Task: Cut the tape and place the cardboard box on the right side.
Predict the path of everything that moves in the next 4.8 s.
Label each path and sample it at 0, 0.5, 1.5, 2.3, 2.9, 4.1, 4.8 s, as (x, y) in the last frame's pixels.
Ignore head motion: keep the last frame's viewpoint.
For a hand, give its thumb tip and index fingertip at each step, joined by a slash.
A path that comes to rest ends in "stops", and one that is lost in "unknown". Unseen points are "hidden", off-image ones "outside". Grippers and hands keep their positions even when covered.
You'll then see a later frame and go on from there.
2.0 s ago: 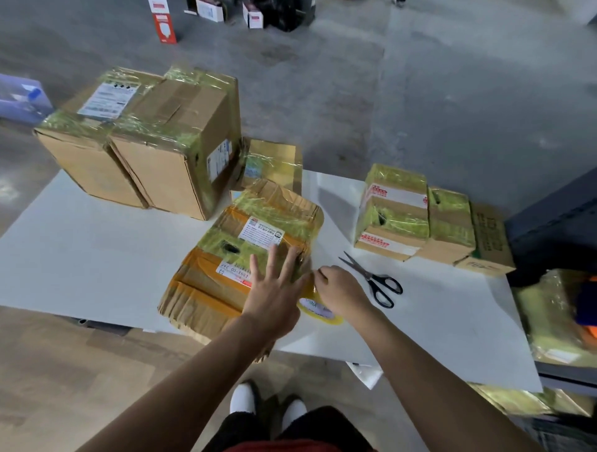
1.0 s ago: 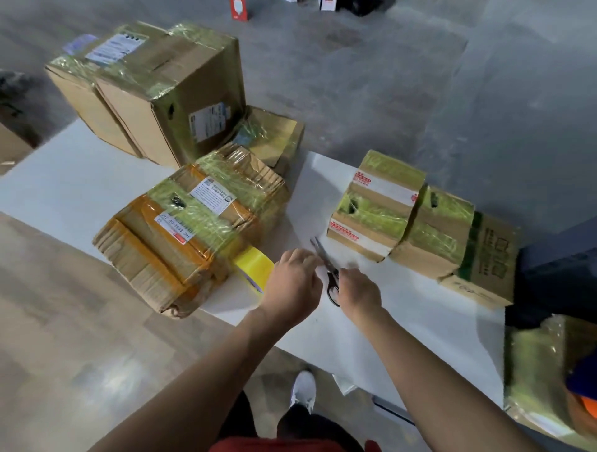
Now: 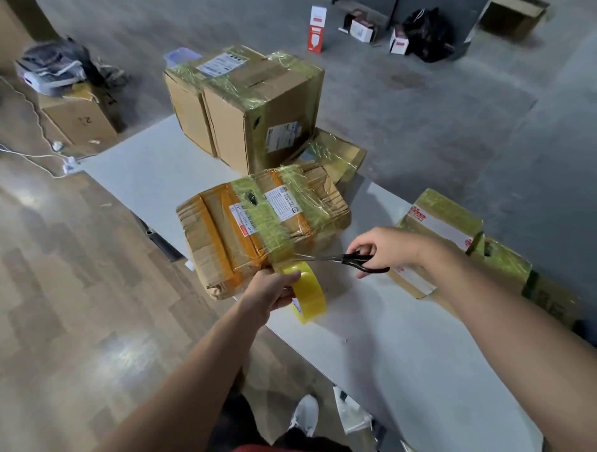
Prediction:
crumpled cardboard box with orange tape: (264, 224) (264, 224) (264, 224) (264, 224) (264, 224) (258, 209) (264, 229)
yellow tape roll: (304, 292) (295, 298) (289, 299) (322, 305) (366, 316) (346, 298) (346, 298)
black-handled scissors: (345, 259) (346, 263) (324, 257) (361, 281) (399, 316) (392, 315) (392, 315)
left hand: (300, 275)/(297, 279) (294, 283)/(290, 283) (288, 285)/(285, 281) (314, 294)/(312, 295) (336, 301)/(336, 304) (294, 186)/(295, 159) (273, 210)/(266, 197)
right hand: (354, 273)/(347, 260) (353, 275)/(349, 264) (327, 267)/(323, 261) (360, 299)/(361, 288) (403, 334)/(406, 332) (313, 215)/(328, 243) (301, 221)/(339, 232)

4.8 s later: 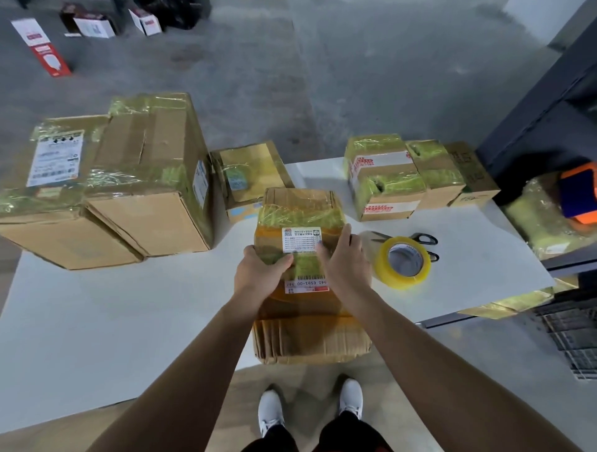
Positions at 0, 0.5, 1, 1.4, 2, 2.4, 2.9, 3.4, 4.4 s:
crumpled cardboard box with orange tape: (304, 275) (316, 277) (331, 273) (320, 274) (336, 280) (317, 267) (313, 263) (324, 262) (340, 190)
left hand: (289, 254)/(261, 249) (280, 255)/(271, 259) (285, 257)/(276, 250) (342, 235)/(304, 232) (312, 239)/(301, 249) (285, 235)/(295, 249) (270, 231)/(273, 239) (288, 227)/(299, 253) (328, 160)/(327, 170)
right hand: (319, 240)/(350, 222) (355, 234)/(357, 221) (352, 221)/(364, 220) (338, 231)/(357, 220) (332, 236)/(339, 244) (351, 224)/(339, 251) (345, 219)/(336, 231) (355, 203)/(359, 227) (367, 149)/(371, 162)

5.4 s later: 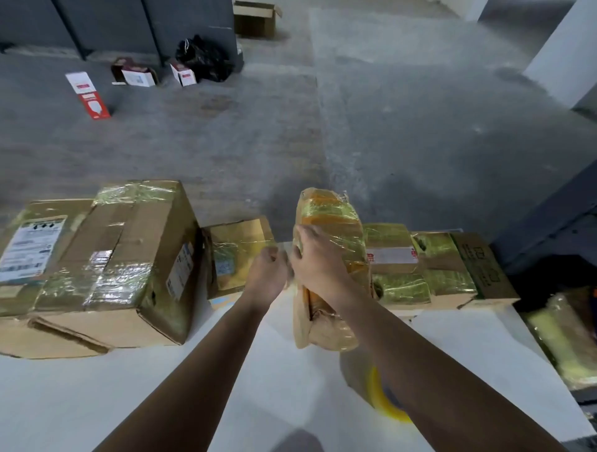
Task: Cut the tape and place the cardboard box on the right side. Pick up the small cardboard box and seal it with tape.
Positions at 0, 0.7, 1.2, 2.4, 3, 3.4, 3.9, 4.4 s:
small flat cardboard box with blue patches: (238, 257) (244, 258) (249, 301) (257, 395) (260, 395) (241, 405) (243, 416) (238, 413)
left hand: (280, 254)/(285, 259) (219, 290)/(222, 284) (213, 352)/(207, 321) outside/(213, 418) (240, 420)/(245, 399) (220, 434)/(225, 424) (195, 430)/(201, 414) (206, 450)/(220, 395)
right hand: (293, 241)/(298, 221) (260, 275)/(275, 267) (264, 334)/(274, 323) (288, 412)/(297, 401) (245, 414)/(275, 397) (244, 403)/(246, 410) (263, 430)/(268, 405) (262, 429)/(264, 407)

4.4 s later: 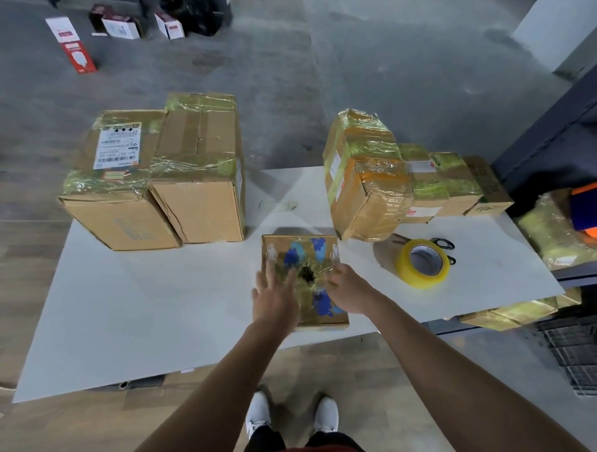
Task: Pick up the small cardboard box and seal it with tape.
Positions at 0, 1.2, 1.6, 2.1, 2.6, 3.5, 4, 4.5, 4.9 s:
yellow tape roll: (423, 262) (414, 263) (410, 264) (410, 266) (391, 249) (356, 240) (365, 236) (366, 235) (367, 231)
left hand: (289, 295)/(294, 259) (410, 268)/(403, 264) (420, 256)/(413, 252) (415, 254)/(406, 248) (381, 229)/(372, 237) (336, 234)/(325, 233) (333, 234)/(328, 233) (335, 230)/(336, 238) (338, 227)/(336, 233)
right hand: (328, 283)/(324, 276) (438, 263)/(429, 249) (447, 257)/(436, 252) (444, 261)/(441, 249) (421, 251)/(425, 229) (377, 254)/(381, 223) (385, 243)/(390, 215) (386, 244)/(394, 214) (391, 242)/(399, 212)

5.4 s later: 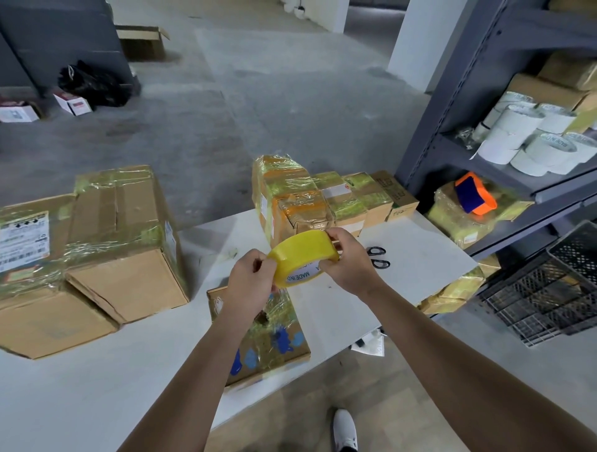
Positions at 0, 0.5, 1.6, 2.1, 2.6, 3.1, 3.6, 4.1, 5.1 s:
yellow tape roll: (302, 257) (303, 254) (302, 262) (274, 277) (274, 289) (266, 305) (261, 309) (250, 316) (244, 320)
left hand: (266, 263)/(268, 273) (272, 255)/(274, 271) (270, 252)/(276, 247) (236, 270)/(244, 277) (238, 295)/(243, 296) (215, 308)/(218, 323) (205, 328)/(208, 333) (200, 339)/(198, 348) (205, 344)/(216, 349)
right hand: (322, 260)/(322, 232) (323, 254)/(321, 228) (305, 248)/(305, 243) (293, 252)/(281, 268) (268, 259)/(292, 272) (255, 289)/(280, 291) (242, 294)/(266, 292) (228, 298)/(250, 301) (228, 301)/(251, 306)

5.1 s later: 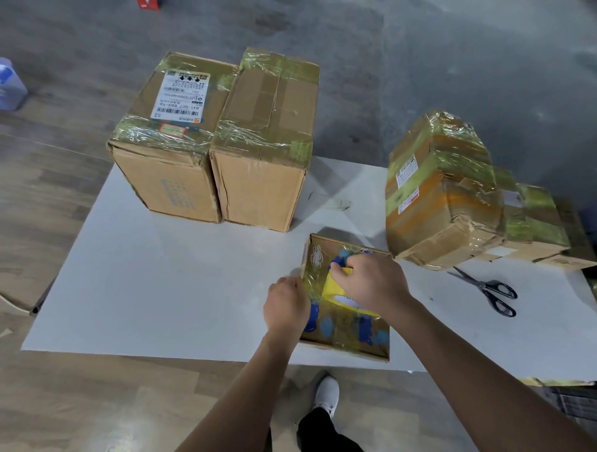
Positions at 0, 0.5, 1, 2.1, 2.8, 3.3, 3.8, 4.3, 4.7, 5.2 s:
yellow tape roll: (345, 289) (355, 288) (381, 290) (410, 299) (426, 302) (422, 307) (431, 309) (437, 269) (441, 281) (414, 284)
small flat cardboard box with blue patches: (345, 300) (345, 300) (345, 300) (345, 300) (345, 300) (345, 300) (335, 293) (340, 270) (342, 265) (374, 275)
left hand: (290, 283)/(298, 294) (301, 273)/(306, 271) (312, 289)/(310, 262) (367, 310)/(345, 270) (379, 317)/(357, 275) (379, 313)/(358, 275) (390, 342)/(364, 296) (389, 279)/(357, 245) (376, 278)/(356, 243) (385, 274)/(380, 232)
right hand: (336, 259)/(360, 280) (348, 264)/(374, 280) (364, 265)/(391, 279) (399, 272)/(440, 288) (407, 282)/(451, 292) (410, 288)/(437, 303) (421, 284)/(448, 303) (424, 237)/(434, 259) (425, 249)/(461, 270) (401, 253)/(424, 276)

